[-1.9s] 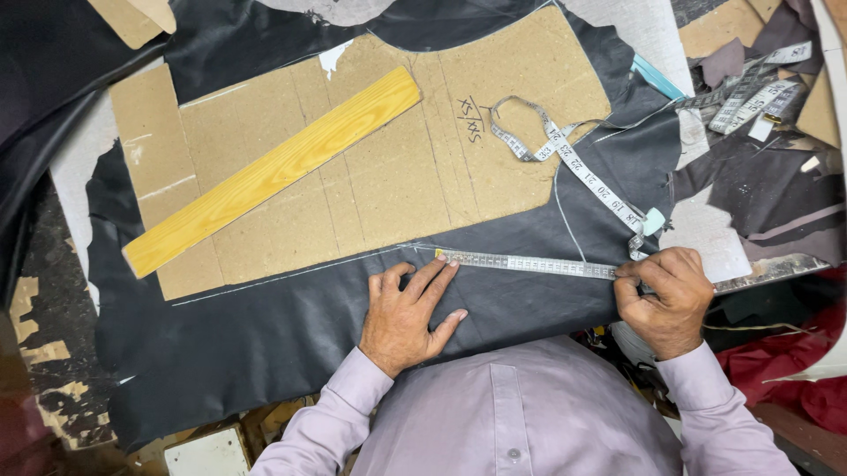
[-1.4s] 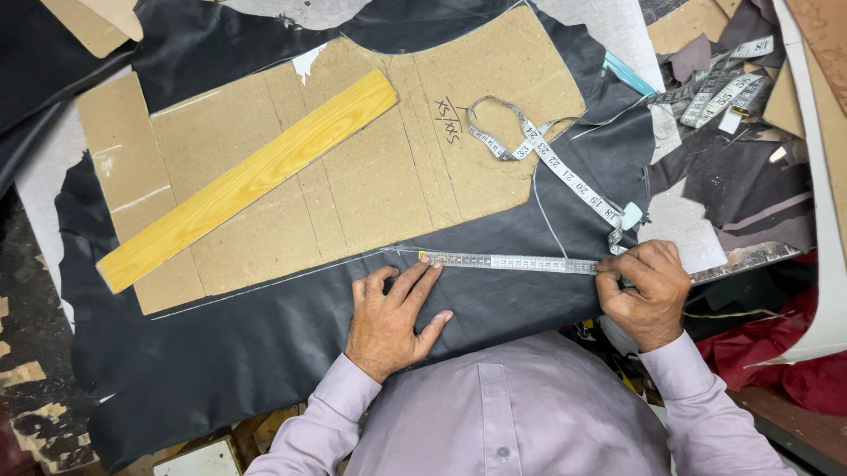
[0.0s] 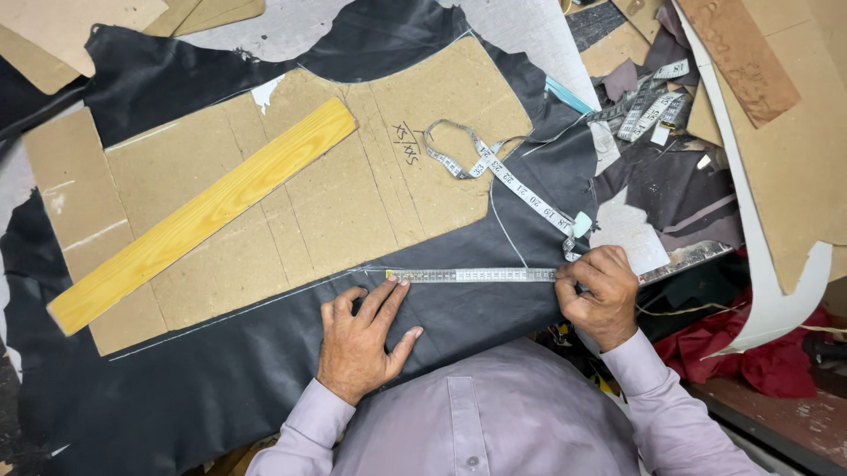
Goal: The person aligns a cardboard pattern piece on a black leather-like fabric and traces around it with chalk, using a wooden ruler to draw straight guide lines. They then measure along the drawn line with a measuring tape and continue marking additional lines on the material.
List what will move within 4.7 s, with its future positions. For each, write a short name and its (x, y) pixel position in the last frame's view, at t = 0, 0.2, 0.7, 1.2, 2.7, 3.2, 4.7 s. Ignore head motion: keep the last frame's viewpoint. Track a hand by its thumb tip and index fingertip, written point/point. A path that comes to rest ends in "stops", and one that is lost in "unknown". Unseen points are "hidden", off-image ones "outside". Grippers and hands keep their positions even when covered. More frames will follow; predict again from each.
white measuring tape: (543, 209) (542, 208) (540, 207) (528, 197) outside (554, 1) (554, 1)
yellow wooden ruler: (203, 214) (203, 214) (203, 214) (203, 214) (203, 214) (203, 214) (284, 9)
light blue utility knife: (568, 97) (568, 97) (568, 97) (568, 97) (613, 12) (398, 183) hidden
left hand: (418, 331)/(405, 283) (419, 332)/(403, 283) (419, 332)/(403, 282) (416, 330)/(398, 281) (414, 331)/(386, 300) (376, 318)/(355, 295) (191, 291)/(161, 266)
right hand: (568, 271)/(565, 276) (566, 272)/(564, 275) (567, 271)/(563, 273) (550, 253)/(542, 246) (640, 40)/(648, 38) (362, 178)/(361, 192) (362, 125)/(375, 97)

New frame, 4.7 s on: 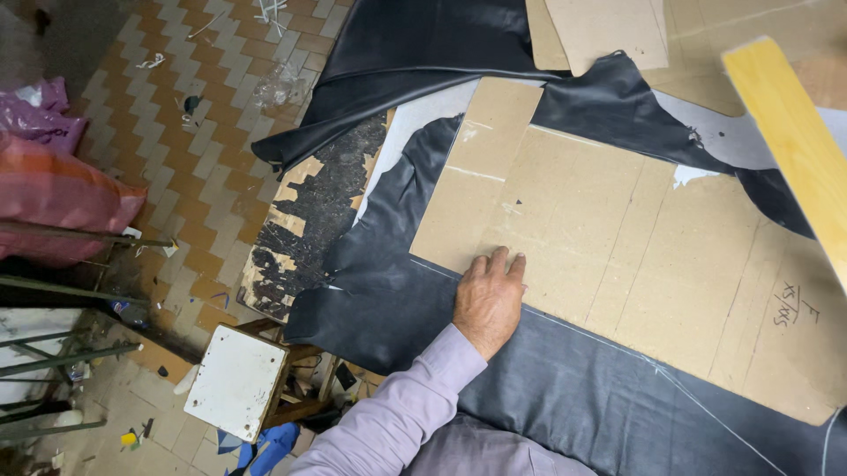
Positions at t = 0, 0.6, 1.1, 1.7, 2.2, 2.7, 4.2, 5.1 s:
yellow wooden ruler: (801, 159) outside outside outside outside outside outside hidden
light blue utility knife: hidden hidden (768, 427) (787, 410) (788, 425) (788, 428) (610, 353) (407, 185)
left hand: (524, 290)/(520, 256) (496, 275)/(514, 260) (474, 293)/(484, 259) (557, 200)/(565, 159) (619, 196)/(617, 132) (622, 198)/(619, 134) (469, 267)/(457, 241) (467, 260)/(451, 234)
right hand: (752, 275)/(784, 262) (845, 354)/outside (721, 392)/(740, 369) (733, 374)/(770, 357) (736, 374)/(786, 361) (736, 375)/(784, 360) (598, 343)/(574, 332) (428, 221)/(403, 222)

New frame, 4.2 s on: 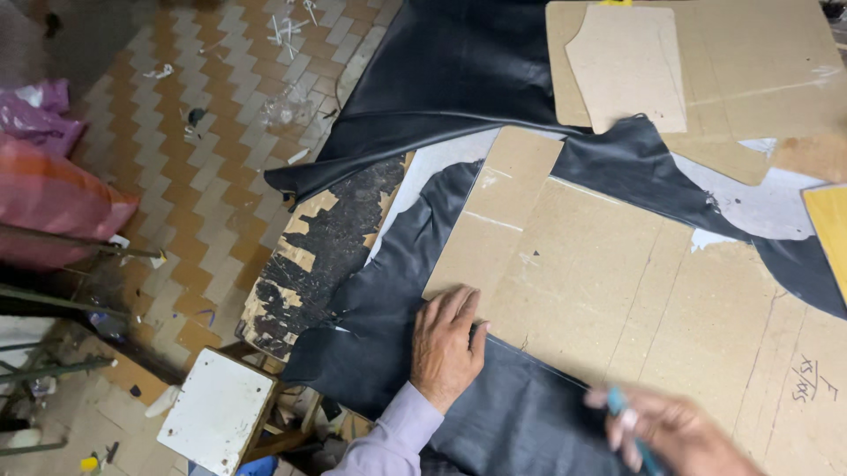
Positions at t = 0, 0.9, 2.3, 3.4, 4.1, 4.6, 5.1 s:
light blue utility knife: (631, 430) (437, 241) (468, 288) (467, 251) (478, 263) (486, 250) (437, 246)
right hand: (616, 414)/(590, 399) (445, 272)/(418, 271) (484, 305)/(453, 275) (483, 264)/(450, 233) (487, 271)/(465, 253) (496, 263)/(468, 239) (439, 274)/(419, 268)

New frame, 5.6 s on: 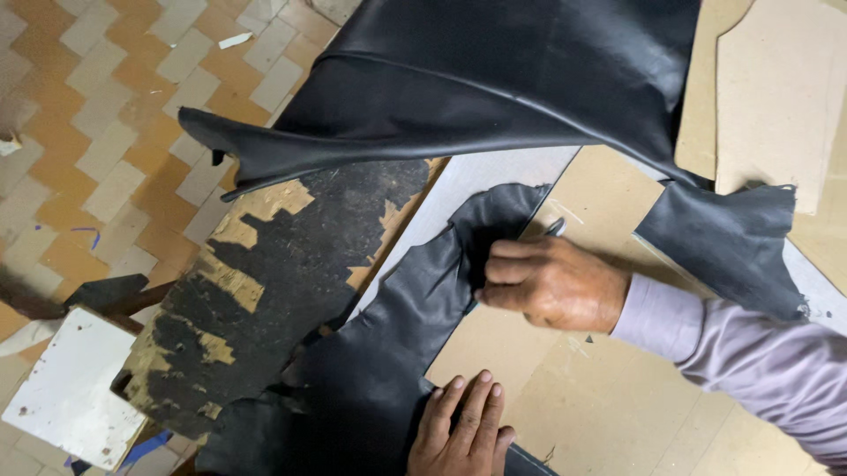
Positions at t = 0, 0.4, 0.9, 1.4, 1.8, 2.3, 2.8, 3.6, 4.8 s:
light blue utility knife: (519, 262) (602, 147) (659, 151) (519, 227) outside outside (686, 469) stops
rectangular cardboard strip: (549, 258) (549, 258) (549, 258) (549, 258) (544, 307) (542, 304) (537, 352) (526, 365) (523, 360)
black leather hide: (364, 416) (364, 416) (360, 417) (349, 427) outside stops
left hand: (513, 432)/(499, 391) (517, 420)/(500, 376) (511, 444)/(496, 398) (514, 469)/(498, 420) (530, 424)/(501, 366) (542, 421)/(504, 348) (538, 470)/(490, 390) outside/(483, 400) (525, 473)/(483, 393)
right hand: (521, 303)/(489, 295) (602, 192)/(564, 180) (592, 182)/(585, 163) (471, 251)/(477, 222) (682, 466)/(695, 448) (684, 469)/(700, 455) (681, 462)/(694, 447) (681, 458)/(695, 446) (678, 452)/(692, 441)

